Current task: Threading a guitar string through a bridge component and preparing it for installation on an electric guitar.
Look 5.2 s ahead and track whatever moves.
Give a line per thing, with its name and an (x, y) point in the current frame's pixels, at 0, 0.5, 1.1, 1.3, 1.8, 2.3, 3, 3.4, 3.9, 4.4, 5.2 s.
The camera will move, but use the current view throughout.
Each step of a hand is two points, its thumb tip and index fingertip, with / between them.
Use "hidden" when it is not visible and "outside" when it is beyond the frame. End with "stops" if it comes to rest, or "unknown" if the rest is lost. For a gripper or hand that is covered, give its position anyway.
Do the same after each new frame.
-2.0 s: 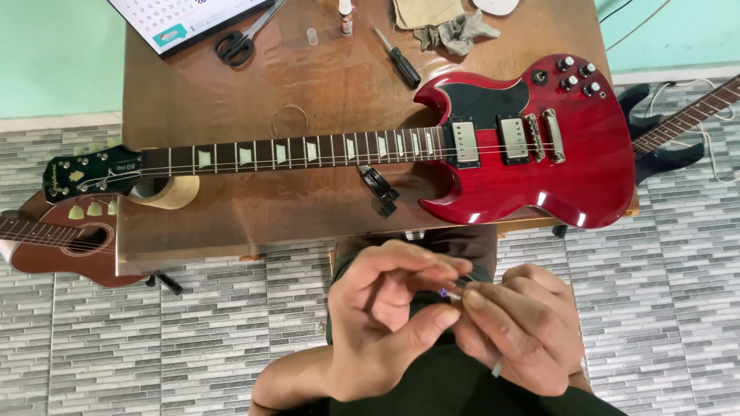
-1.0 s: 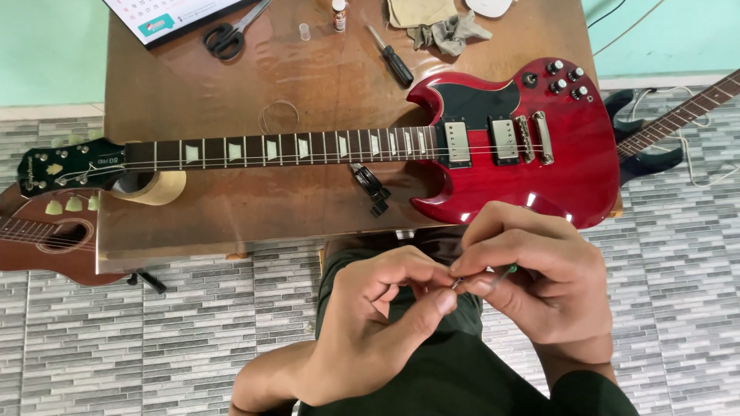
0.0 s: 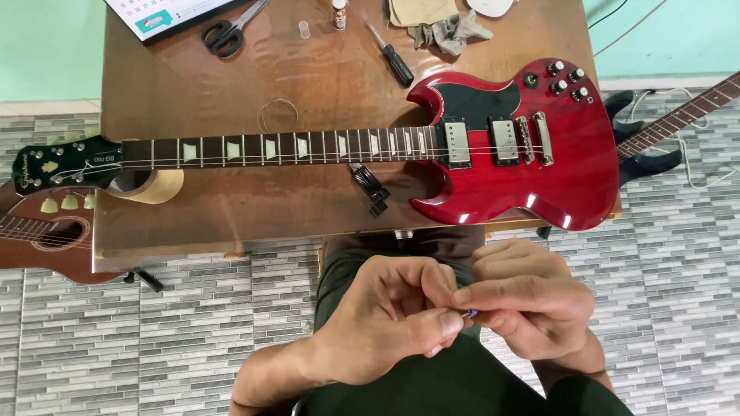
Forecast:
guitar string with purple ball end: (465, 314) (466, 317) (462, 312) (459, 312) (454, 301) (455, 305) (451, 300) (453, 304) (456, 305) (457, 304) hidden
left hand: (460, 318)/(446, 323) (462, 319)/(443, 322) (461, 317)/(440, 327) (465, 315)/(449, 322) (454, 304)/(446, 302) (458, 304)/(444, 308) (451, 302)/(439, 299) (456, 308)/(441, 306) (459, 309)/(446, 306) (458, 310)/(444, 309) (447, 287)/(442, 284)
right hand: (489, 319)/(456, 296) (486, 320)/(459, 298) (481, 321)/(460, 289) (478, 317)/(461, 291) (489, 311)/(484, 272) (476, 311)/(463, 285) (473, 315)/(460, 274) (473, 307)/(464, 282) (475, 307)/(460, 282) (476, 302)/(462, 282) (488, 297)/(469, 257)

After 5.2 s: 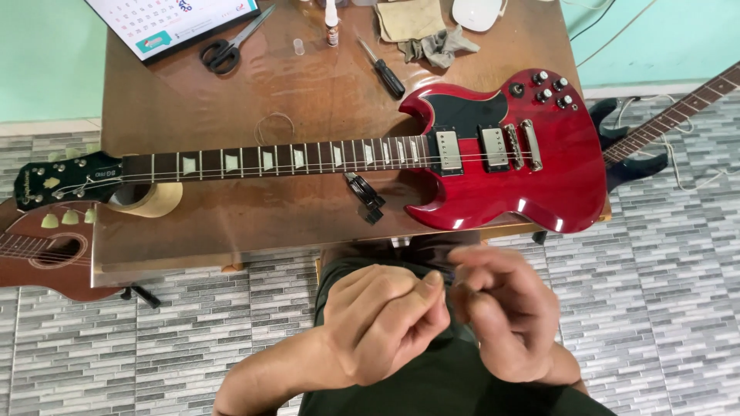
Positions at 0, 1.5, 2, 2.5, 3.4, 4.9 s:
left hand: (437, 284)/(432, 281) (448, 309)/(439, 306) (452, 315)/(439, 315) (452, 323)/(445, 317) (444, 306)/(432, 308) (447, 300)/(435, 304)
right hand: (478, 294)/(459, 256) (468, 316)/(456, 291) (472, 316)/(454, 298) (472, 319)/(456, 302) (464, 315)/(452, 289) (472, 310)/(466, 287)

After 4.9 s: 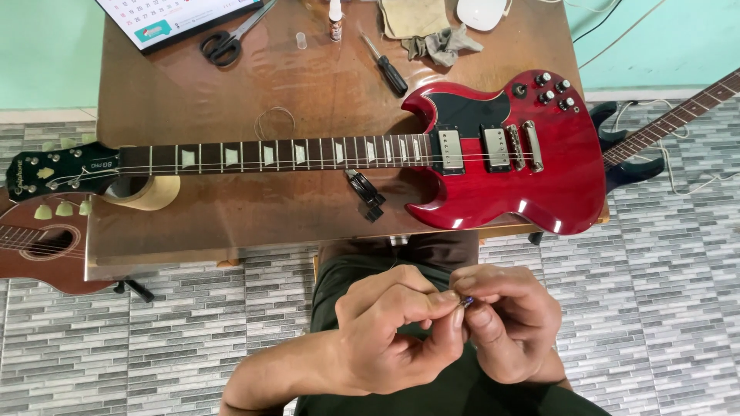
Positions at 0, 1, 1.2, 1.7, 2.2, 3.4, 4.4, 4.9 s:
guitar string with purple ball end: (464, 303) (458, 300) (458, 298) (464, 287) (485, 268) (483, 246) (477, 259) (470, 253)
small green-handled metal tool: hidden hidden (490, 298) (495, 285) (524, 264) (521, 253) (507, 264) (506, 257)
left hand: (457, 300)/(446, 305) (457, 304)/(442, 304) (457, 304)/(442, 301) (461, 296)/(452, 287) (475, 273)/(473, 268) (469, 250)/(472, 248) (473, 265)/(469, 265) (468, 256)/(466, 254)
right hand: (479, 310)/(474, 287) (486, 311)/(467, 281) (481, 308)/(476, 278) (478, 289)/(475, 281) (507, 265)/(506, 263) (500, 246)/(495, 251) (488, 264)/(480, 261) (478, 252)/(475, 252)

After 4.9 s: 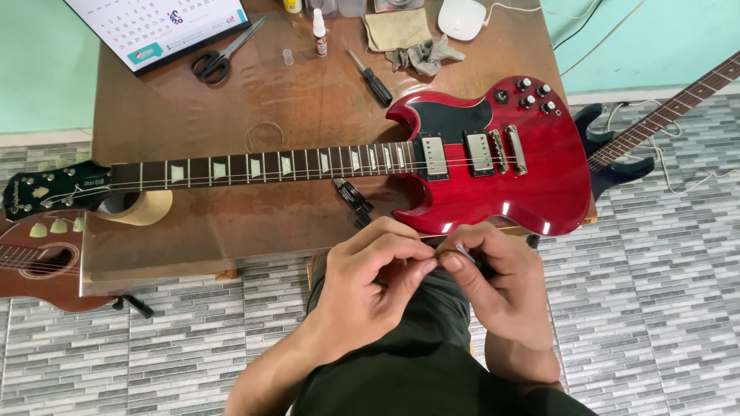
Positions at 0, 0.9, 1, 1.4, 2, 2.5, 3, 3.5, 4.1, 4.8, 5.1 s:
guitar string with purple ball end: (437, 257) (445, 264) (443, 264) (443, 266) (429, 266) (399, 293) (390, 317) (397, 304) (405, 298) (404, 313) (413, 321)
small green-handled metal tool: (473, 259) (474, 259) (472, 258) (480, 264) (466, 268) (425, 292) (447, 302) (452, 305) (454, 301) (468, 304) (442, 317)
left hand: (432, 259)/(430, 257) (438, 265)/(433, 266) (437, 262)/(433, 263) (441, 277)/(434, 253) (425, 274)/(418, 277) (400, 299)/(392, 304) (360, 273)/(364, 273) (348, 261)/(356, 258) (351, 254)/(358, 258) (386, 320)/(388, 295) (429, 346)/(425, 321)
right hand: (446, 256)/(445, 256) (456, 259)/(462, 277) (454, 258)/(457, 273) (461, 264)/(457, 262) (440, 267)/(436, 260) (405, 294)/(404, 297) (429, 303)/(437, 311) (436, 309)/(443, 314) (436, 306)/(444, 311) (448, 302)/(462, 316) (420, 321)/(430, 326)

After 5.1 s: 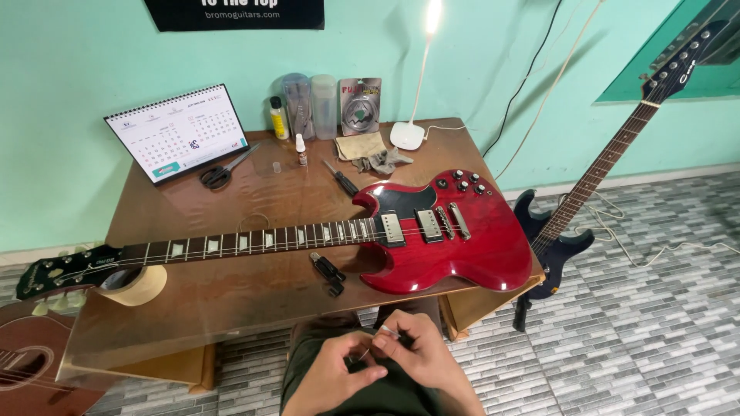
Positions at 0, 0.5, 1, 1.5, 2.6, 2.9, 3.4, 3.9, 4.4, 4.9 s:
guitar string with purple ball end: (371, 344) (403, 326) (390, 328) (382, 333) (357, 351) (363, 365) (364, 352) (373, 361) (383, 370) (364, 394)
small green-handled metal tool: (393, 334) hidden hidden hidden (557, 315) (551, 315) (545, 312) (494, 316) (441, 320) (392, 323)
left hand: (387, 369)/(385, 351) (374, 351)/(377, 356) (318, 369)/(315, 361) (254, 371)/(254, 366) unknown
right hand: (374, 338)/(385, 345) (453, 292)/(447, 298) (519, 278)/(510, 296) (551, 286)/(534, 300) (611, 297)/(590, 309) (604, 294)/(583, 305) (591, 286)/(574, 297) (523, 265)/(513, 279) (455, 288)/(448, 292) (381, 326)/(387, 336)

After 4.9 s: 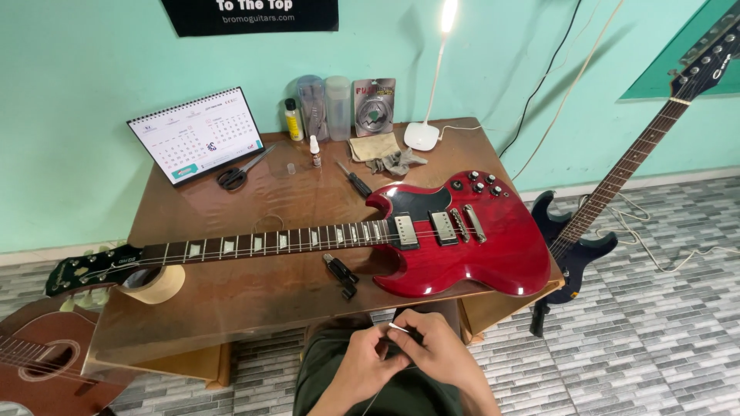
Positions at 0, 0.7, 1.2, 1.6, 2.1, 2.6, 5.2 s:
guitar string with purple ball end: (372, 401) (373, 393) (407, 342) (384, 354) (401, 377) (410, 375) (318, 353)
small green-handled metal tool: (401, 329) (421, 318) (430, 311) (440, 301) (394, 332) hidden (432, 329)
left hand: (410, 356)/(408, 346) (417, 336)/(411, 346) (389, 332)/(390, 329) (343, 305)/(347, 301) (340, 321)/(344, 319) (293, 300)/(294, 304) (200, 387)/(191, 368)
right hand: (389, 332)/(396, 342) (407, 316)/(403, 323) (397, 338)/(379, 271) (396, 311)/(386, 281) (371, 326)/(372, 339) (451, 305)/(440, 304) (410, 337)/(409, 321)

